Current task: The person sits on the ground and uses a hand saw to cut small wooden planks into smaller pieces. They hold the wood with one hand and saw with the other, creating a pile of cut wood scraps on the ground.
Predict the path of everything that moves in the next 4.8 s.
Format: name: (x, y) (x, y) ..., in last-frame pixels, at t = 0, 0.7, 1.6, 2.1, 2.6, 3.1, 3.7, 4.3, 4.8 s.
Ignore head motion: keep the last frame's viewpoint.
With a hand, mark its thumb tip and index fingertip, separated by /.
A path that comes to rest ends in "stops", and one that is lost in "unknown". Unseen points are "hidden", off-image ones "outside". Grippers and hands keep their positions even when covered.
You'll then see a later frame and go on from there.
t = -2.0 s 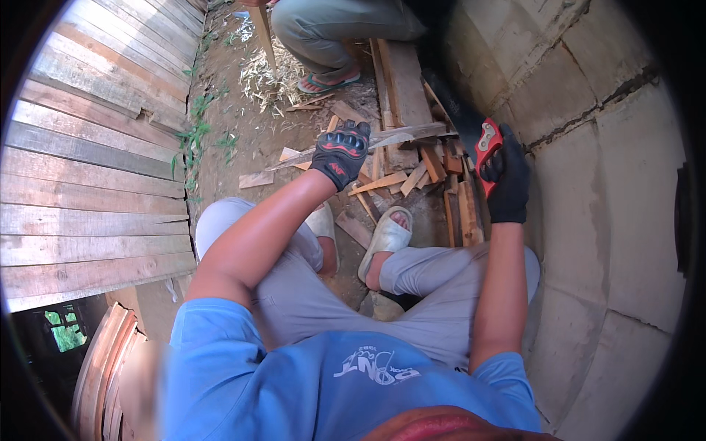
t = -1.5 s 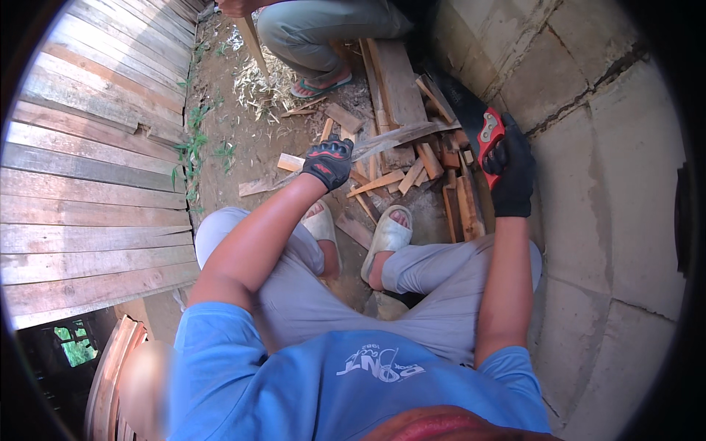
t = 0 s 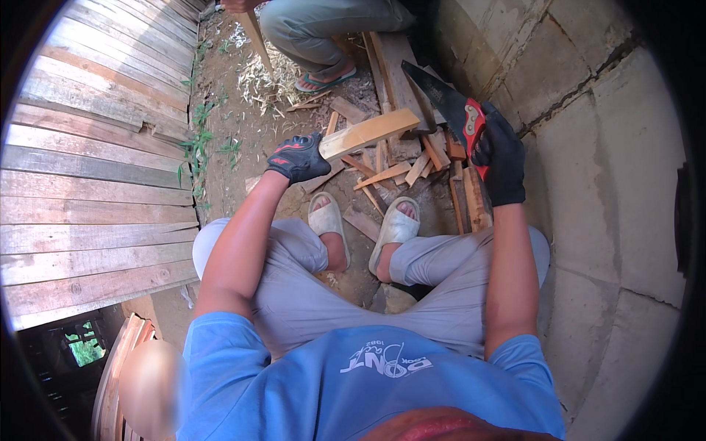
hand saw with red handle and black blade: (457, 108) (456, 108) (455, 110) (456, 109) (456, 110) (456, 109) (455, 112) (385, 153) (377, 144)
left hand: (325, 166)/(319, 146) (323, 165)/(318, 147) (317, 157)/(313, 138) (317, 154)/(315, 134) (318, 151)/(316, 128) (319, 150)/(316, 125) (321, 146)/(317, 135) (325, 141)/(323, 131) (330, 142)/(327, 132)
right hand: (491, 119)/(481, 108) (490, 121)/(481, 108) (485, 120)/(478, 108) (484, 119)/(478, 107) (485, 119)/(478, 107) (485, 119)/(478, 107) (482, 129)/(482, 119) (422, 185)/(426, 162) (417, 177)/(419, 158)

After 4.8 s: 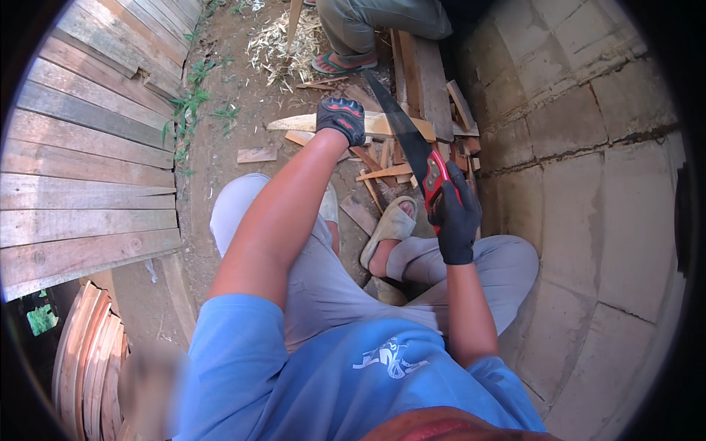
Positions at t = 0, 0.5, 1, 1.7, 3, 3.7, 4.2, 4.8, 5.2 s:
hand saw with red handle and black blade: (415, 146) (417, 150) (418, 149) (407, 120) (441, 201) (430, 190) (412, 129) (415, 139) (415, 151)
right hand: (448, 184)/(450, 167) (451, 190)/(453, 172) (451, 188)/(453, 172) (435, 148)/(438, 133) (478, 256)/(478, 237) (455, 236)/(459, 217) (429, 156)/(434, 141) (439, 173)/(442, 158) (440, 187)/(442, 171)

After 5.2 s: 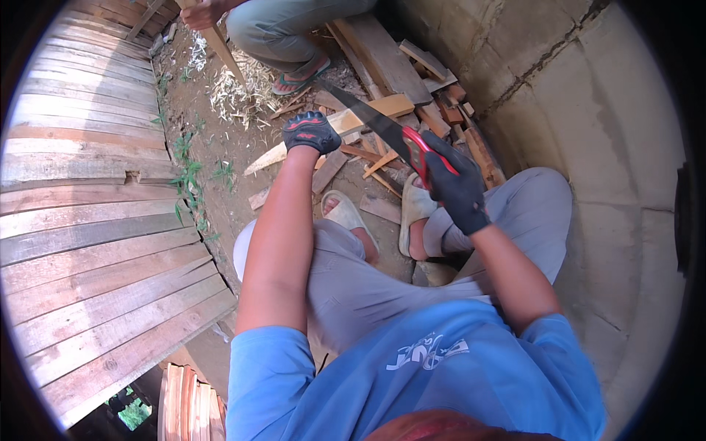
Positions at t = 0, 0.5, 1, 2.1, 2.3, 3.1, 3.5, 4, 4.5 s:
hand saw with red handle and black blade: (392, 132) (370, 106) (441, 167) (401, 126) (366, 101) (439, 165) (360, 92) (447, 165) (362, 98)
left hand: (331, 135)/(318, 124) (336, 133)/(325, 122) (329, 134)/(321, 125) (334, 127)/(328, 121) (334, 130)/(326, 123) (355, 137)/(324, 121) stops
right hand: (432, 156)/(429, 139) (404, 115)/(401, 101) (492, 199)/(486, 179) (445, 146)/(439, 129) (401, 107)/(397, 96) (487, 199)/(483, 179) (386, 105)/(383, 93) (498, 200)/(494, 178) (396, 103)/(394, 92)

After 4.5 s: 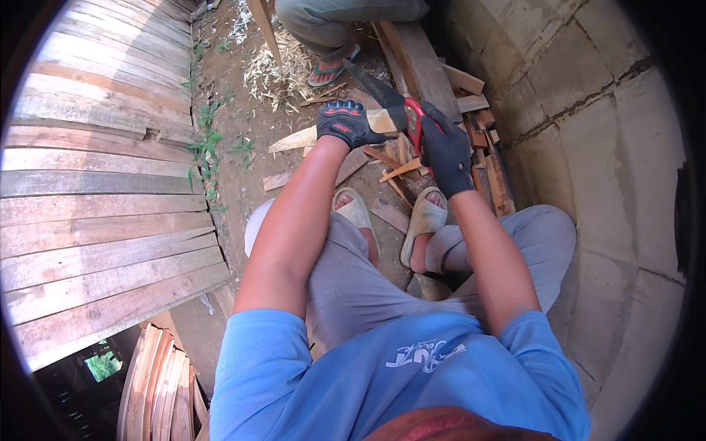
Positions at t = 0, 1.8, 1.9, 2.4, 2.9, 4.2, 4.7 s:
hand saw with red handle and black blade: (395, 106) (445, 179) (412, 132) (453, 187) (427, 165) (412, 135) (414, 159)
light wooden plank with pointed end: (353, 125) (356, 133) (358, 131) (355, 135) (354, 132) (360, 134) (365, 156)
left hand: (385, 141)/(357, 115) (384, 148)/(353, 124) (382, 145)/(359, 121) (382, 150)/(351, 126) (380, 145)/(351, 123) (384, 150)/(354, 133) (372, 170)/(359, 154)
right hand: (426, 118)/(426, 106) (483, 217)/(481, 196) (444, 151)/(442, 135) (498, 231)/(498, 208) (463, 199)/(460, 183) (441, 162)/(440, 147) (439, 187)/(438, 176)

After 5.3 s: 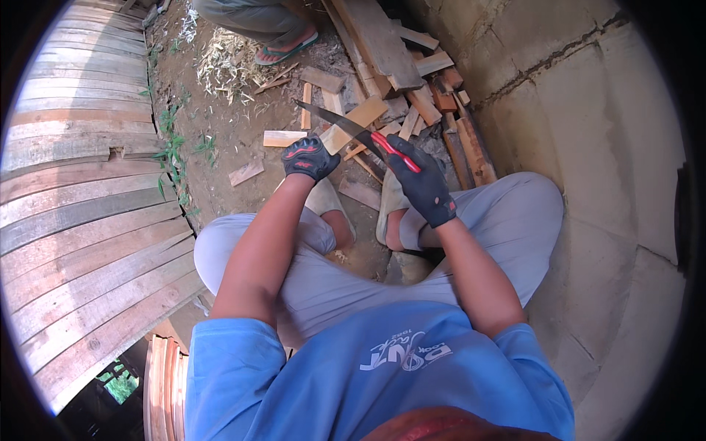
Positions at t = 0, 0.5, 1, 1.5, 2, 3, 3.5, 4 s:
hand saw with red handle and black blade: (364, 135) (373, 136) (388, 143) (352, 123) (357, 126) (351, 125) (323, 111) (392, 135)
left hand: (337, 156)/(315, 146) (342, 152)/(323, 144) (336, 155)/(322, 148) (333, 157)/(319, 146) (337, 157)/(323, 149) (336, 158)/(320, 149) (329, 153)/(324, 144) (324, 149)/(318, 142)
right hand: (393, 158)/(392, 141) (406, 163)/(403, 144) (431, 159)/(425, 142) (385, 132)/(381, 119) (397, 135)/(390, 119) (384, 137)/(377, 122) (342, 111)/(342, 102) (436, 144)/(429, 131)

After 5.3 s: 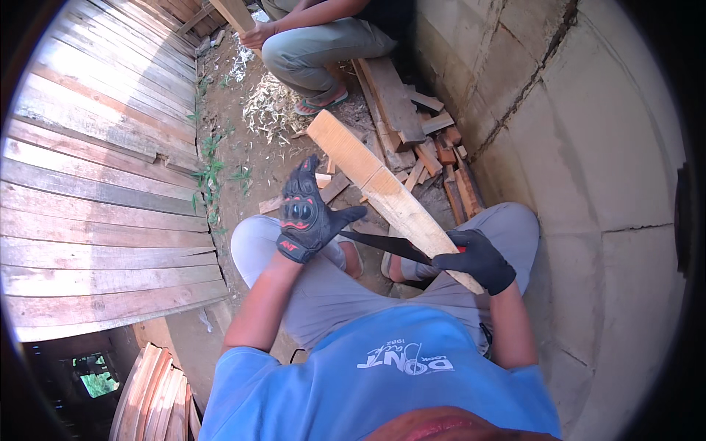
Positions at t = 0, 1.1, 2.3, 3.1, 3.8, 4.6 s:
hand saw with red handle and black blade: (406, 248) (443, 231) (346, 166) (370, 177) (403, 190) (405, 198)
light wooden plank with pointed end: (388, 196) (328, 180) (334, 189) (367, 177) (389, 156) (396, 151)
left hand: (356, 204)/(327, 164) (326, 188)/(319, 181) (337, 205)/(323, 192) (348, 191)/(343, 179) (371, 179)/(366, 167) (374, 172)/(371, 166)
right hand: (438, 264)/(433, 250) (452, 275)/(459, 242) (371, 176)/(365, 160) (393, 210)/(399, 186) (429, 224)/(427, 199) (431, 235)/(428, 211)

